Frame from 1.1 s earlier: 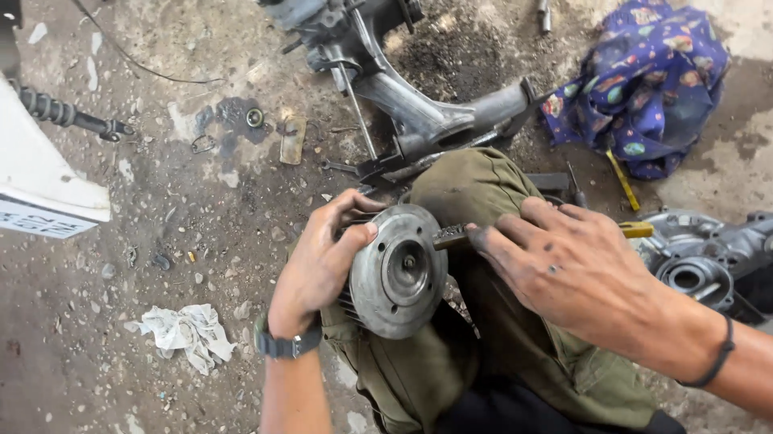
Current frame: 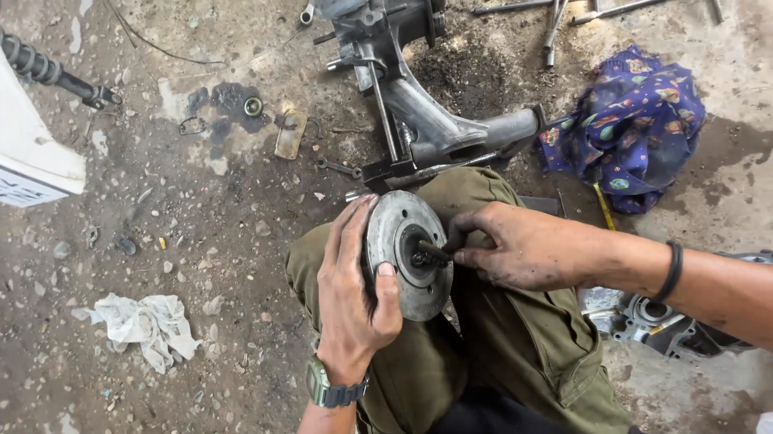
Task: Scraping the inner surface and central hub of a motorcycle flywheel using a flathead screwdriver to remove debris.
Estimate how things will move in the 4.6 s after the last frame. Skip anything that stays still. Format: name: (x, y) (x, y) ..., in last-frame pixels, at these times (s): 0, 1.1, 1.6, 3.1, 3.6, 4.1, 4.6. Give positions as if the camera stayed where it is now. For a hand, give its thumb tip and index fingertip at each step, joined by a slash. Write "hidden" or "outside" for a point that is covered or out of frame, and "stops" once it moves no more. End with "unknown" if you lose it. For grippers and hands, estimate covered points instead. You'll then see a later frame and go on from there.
round finned metal flywheel: (407, 256) (410, 247) (411, 246) (414, 253) (415, 255) (423, 260) (436, 276)
yellow-handled scraping brush tool: (437, 253) (438, 250) (558, 271) (519, 283) (505, 287) (445, 265) (447, 272)
left hand: (387, 262)/(368, 201) (397, 271)/(375, 208) (398, 276)/(376, 210) (427, 307)/(426, 262) (421, 303)/(388, 235) (427, 304)/(403, 245) (436, 321)/(416, 258)
right hand: (453, 254)/(441, 256) (477, 277)/(466, 266) (517, 289)/(472, 252) (524, 298)/(517, 265) (502, 304)/(496, 270) (482, 320)/(453, 269) (486, 299)/(453, 269)

